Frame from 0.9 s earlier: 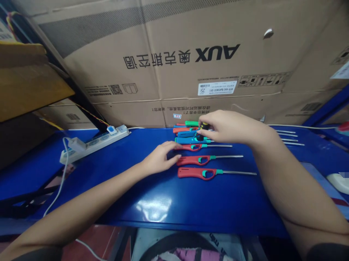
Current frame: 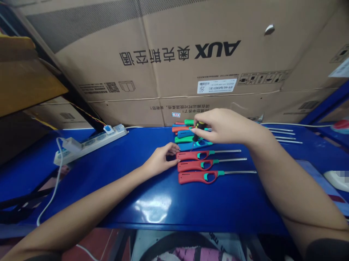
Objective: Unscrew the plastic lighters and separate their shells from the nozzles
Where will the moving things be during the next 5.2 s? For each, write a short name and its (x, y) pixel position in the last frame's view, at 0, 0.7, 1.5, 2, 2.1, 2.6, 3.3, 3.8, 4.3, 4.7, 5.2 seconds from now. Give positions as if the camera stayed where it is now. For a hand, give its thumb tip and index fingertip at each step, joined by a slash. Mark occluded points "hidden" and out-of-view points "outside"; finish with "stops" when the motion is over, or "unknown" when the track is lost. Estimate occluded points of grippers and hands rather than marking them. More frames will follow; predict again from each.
black and yellow screwdriver: (198, 129) (183, 132) (180, 137) (178, 137) (177, 138) (177, 137) (178, 139) (177, 140) (179, 142) stops
red utility lighter: (194, 155) (189, 156) (185, 157) stops
left hand: (180, 160)/(179, 151) (180, 162)/(179, 156) (179, 161)/(179, 155) (178, 161)/(180, 154) (178, 162)/(180, 154) (178, 162)/(180, 156) (179, 162)/(180, 156) (179, 162)/(181, 157) (179, 162)/(180, 158) stops
right hand: (195, 132)/(201, 133) (174, 130)/(182, 134) (172, 137)/(174, 136) unknown

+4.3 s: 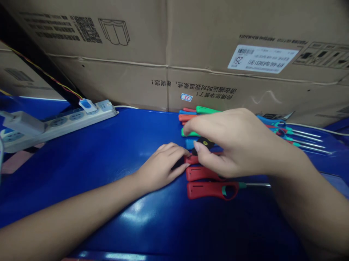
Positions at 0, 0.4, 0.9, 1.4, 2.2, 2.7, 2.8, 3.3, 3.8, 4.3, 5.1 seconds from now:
black and yellow screwdriver: (203, 144) (205, 145) (203, 145) (202, 138) (198, 138) (199, 136) (203, 135) (206, 137) (213, 150) (215, 150) (212, 155)
left hand: (188, 166)/(189, 160) (188, 165)/(189, 160) (187, 165)/(188, 160) (188, 166)/(188, 160) (188, 166)/(189, 160) (188, 166)/(190, 159) (188, 166)/(189, 159) (188, 166)/(189, 159) (191, 159)/(190, 158) (195, 160)/(197, 154) (196, 156)/(197, 151)
right hand: (195, 143)/(196, 142) (195, 144)/(194, 142) (193, 145)/(192, 139) (195, 141)/(189, 132) (198, 139)/(189, 131) (198, 138)/(187, 126) (198, 138)/(185, 122) (199, 141)/(189, 134) (208, 156)/(217, 161) (210, 153)/(219, 159) (202, 159)/(202, 157)

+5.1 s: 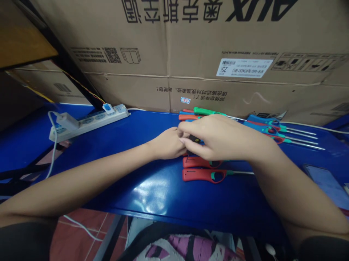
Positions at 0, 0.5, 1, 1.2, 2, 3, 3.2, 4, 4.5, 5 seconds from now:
black and yellow screwdriver: (194, 139) (195, 142) (195, 144) (195, 145) (192, 146) (191, 137) (192, 137) (188, 138) stops
left hand: (190, 146)/(192, 144) (185, 143)/(188, 140) (163, 142)/(158, 145) (163, 142)/(157, 146) (192, 178)/(193, 156) (181, 165)/(189, 156) (183, 164)/(188, 155) (186, 163)/(187, 157) stops
right hand: (186, 141)/(188, 142) (183, 147)/(189, 147) (187, 144)/(195, 146) (185, 145)/(196, 149) (186, 149)/(189, 146) (184, 138)/(184, 136) (184, 140)/(184, 137) (182, 139)/(183, 136) (185, 136)/(182, 132) (184, 135)/(183, 130)

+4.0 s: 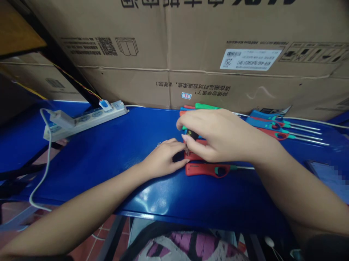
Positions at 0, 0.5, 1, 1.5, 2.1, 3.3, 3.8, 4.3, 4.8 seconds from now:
black and yellow screwdriver: (191, 135) (191, 133) (192, 133) (190, 133) (194, 134) (193, 135) (194, 136) (196, 138) (197, 139)

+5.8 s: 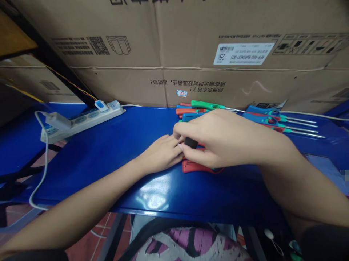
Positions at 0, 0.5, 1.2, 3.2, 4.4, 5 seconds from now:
black and yellow screwdriver: (191, 143) (190, 145) (220, 146) hidden (222, 126) (212, 136)
blue utility lighter: (188, 131) (188, 131) (188, 131) (202, 130) (198, 140) (196, 158)
green utility lighter: (196, 124) (196, 124) (196, 124) (196, 124) (196, 124) (193, 144)
left hand: (185, 154)/(188, 149) (171, 142)/(172, 142) (160, 142)/(160, 142) (187, 143)/(190, 134) (184, 150)/(188, 142) (177, 147)/(180, 139)
right hand: (187, 144)/(189, 145) (185, 145)/(185, 144) (218, 158)/(210, 150) unknown

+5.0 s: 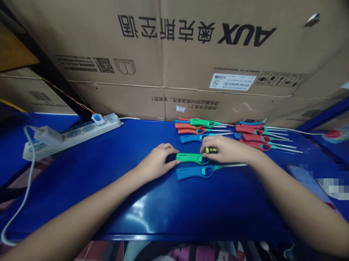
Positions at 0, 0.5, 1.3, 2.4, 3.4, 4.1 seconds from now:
black and yellow screwdriver: (211, 150) (204, 141) (202, 139) (206, 125) hidden (201, 126)
blue utility lighter: (195, 138) (191, 146) (195, 152) (193, 151) (199, 137) (199, 137)
orange utility lighter: (192, 131) (192, 131) (191, 140) (195, 137) stops
green utility lighter: (205, 123) (205, 123) (205, 123) (195, 124) (201, 125) (196, 133)
left hand: (179, 161)/(180, 153) (179, 162)/(179, 153) (178, 158)/(182, 150) (178, 160)/(182, 152) (177, 132)/(176, 125) (177, 125)/(175, 119)
right hand: (204, 154)/(204, 154) (198, 153)/(198, 144) (197, 147)/(196, 139) (197, 133)/(205, 132) (207, 123)/(202, 121) (202, 132)/(200, 129)

